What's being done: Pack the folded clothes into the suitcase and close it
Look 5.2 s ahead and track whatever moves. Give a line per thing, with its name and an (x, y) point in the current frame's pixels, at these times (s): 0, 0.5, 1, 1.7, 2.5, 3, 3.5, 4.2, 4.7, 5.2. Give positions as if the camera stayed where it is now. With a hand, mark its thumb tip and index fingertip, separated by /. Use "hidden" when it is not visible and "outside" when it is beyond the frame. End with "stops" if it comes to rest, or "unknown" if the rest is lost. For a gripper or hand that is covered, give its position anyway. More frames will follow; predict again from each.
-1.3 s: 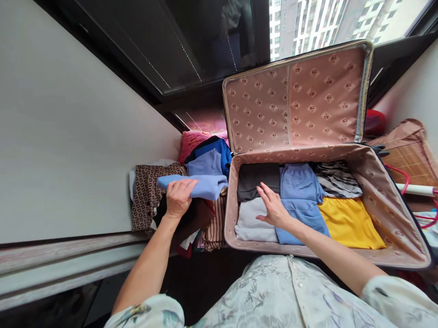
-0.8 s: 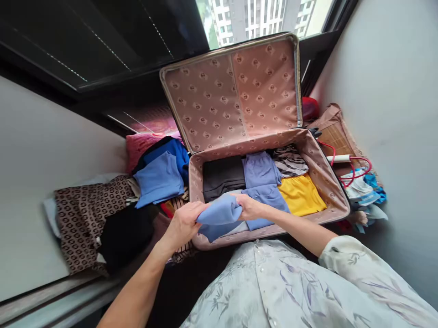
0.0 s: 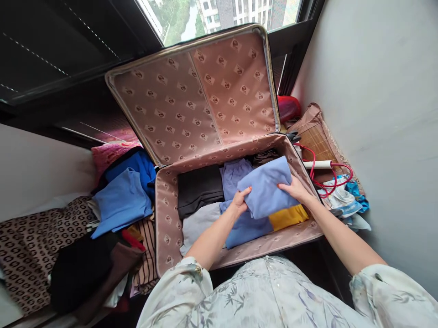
light blue folded garment: (268, 187) (267, 168) stops
light blue folded garment: (121, 201) (121, 201) (121, 201) (121, 201) (108, 207) (50, 208) (233, 225) (283, 207) stops
left hand: (253, 184)/(254, 184) (258, 171)/(251, 162) (268, 185)/(260, 170) (160, 198)/(153, 190) (134, 214)/(132, 208) (50, 228)/(41, 212) (234, 252)/(239, 239) (235, 245)/(237, 237) (239, 247)/(241, 240) (230, 253)/(234, 244)
right hand: (278, 184)/(279, 175) (278, 169)/(282, 159) (264, 170)/(264, 161) (264, 182)/(268, 173) (229, 223)/(231, 215) (206, 229)/(212, 217) (236, 215)/(236, 211) (288, 208)/(284, 200) (286, 222)/(275, 199) (282, 223)/(268, 197)

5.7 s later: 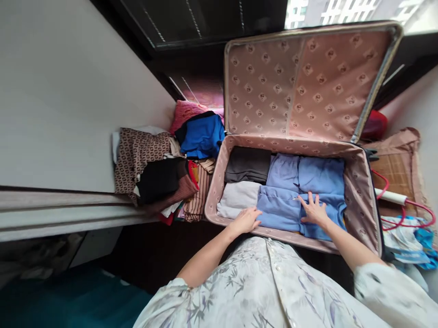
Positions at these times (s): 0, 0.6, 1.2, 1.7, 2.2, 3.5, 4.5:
royal blue folded garment: (203, 136) (203, 136) (196, 133) (164, 123) (259, 206) (246, 163) (245, 164)
left hand: (259, 221)/(263, 215) (225, 139)/(210, 132) (211, 141)/(206, 133) (156, 129)/(160, 125) (241, 205)/(241, 201) (254, 167)/(254, 154) (235, 148)/(239, 146)
right hand: (303, 218)/(299, 197) (282, 220)/(281, 209) (281, 224)/(281, 214) (276, 223)/(276, 213) (268, 197)/(266, 196) (270, 211)/(272, 203) (268, 215)/(267, 212)

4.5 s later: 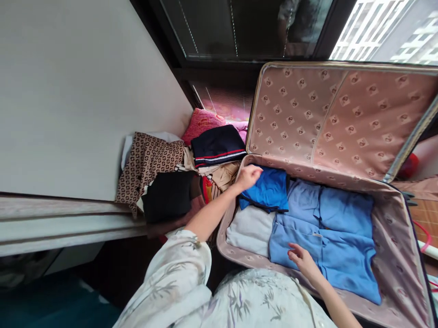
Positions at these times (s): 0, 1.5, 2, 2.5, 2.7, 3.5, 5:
navy garment with red and white stripe: (218, 146) (220, 137) (333, 238) (347, 253) (345, 246) (340, 243) (348, 255)
left hand: (259, 172)/(263, 170) (201, 149)/(201, 148) (299, 214)/(300, 214) (331, 252)/(317, 235) (326, 255)/(317, 234) (315, 273)/(340, 257) (198, 206)/(186, 192)
right hand: (288, 253)/(284, 246) (283, 237)/(286, 221) (358, 258)/(344, 235) unknown

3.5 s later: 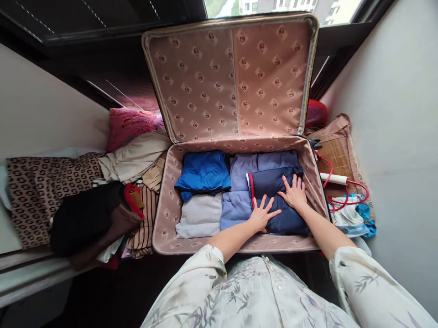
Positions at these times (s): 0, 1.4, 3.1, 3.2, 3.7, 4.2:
navy garment with red and white stripe: (279, 200) (273, 208) stops
beige folded trousers: (136, 156) (136, 156) hidden hidden (107, 253) (122, 321)
left hand: (266, 232)/(282, 211) (116, 219)/(95, 209) unknown
right hand: (280, 191)/(284, 177) (276, 218)/(277, 199) (247, 224)/(249, 213) (235, 223)/(239, 209) (147, 234)/(134, 204) outside/(143, 290)

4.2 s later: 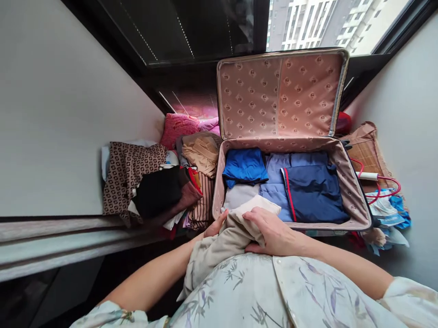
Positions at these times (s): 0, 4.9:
beige folded trousers: (219, 248) (250, 198)
right hand: (248, 249)/(241, 221) (232, 206)/(225, 197)

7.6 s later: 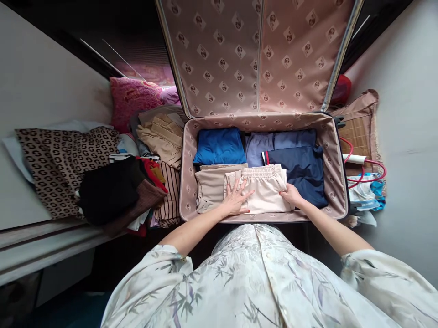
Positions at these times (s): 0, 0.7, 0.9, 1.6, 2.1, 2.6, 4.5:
cream elastic-waist shorts: (259, 190) (258, 196) (253, 204) (217, 170) (249, 182) (292, 150) (289, 153)
left hand: (248, 210)/(253, 190) (235, 178)/(239, 178) unknown
right hand: (281, 193)/(278, 187) (266, 205)/(256, 187) (254, 212)/(243, 192) (240, 177)/(237, 165) (272, 184)/(268, 172) (313, 157)/(318, 142) unknown

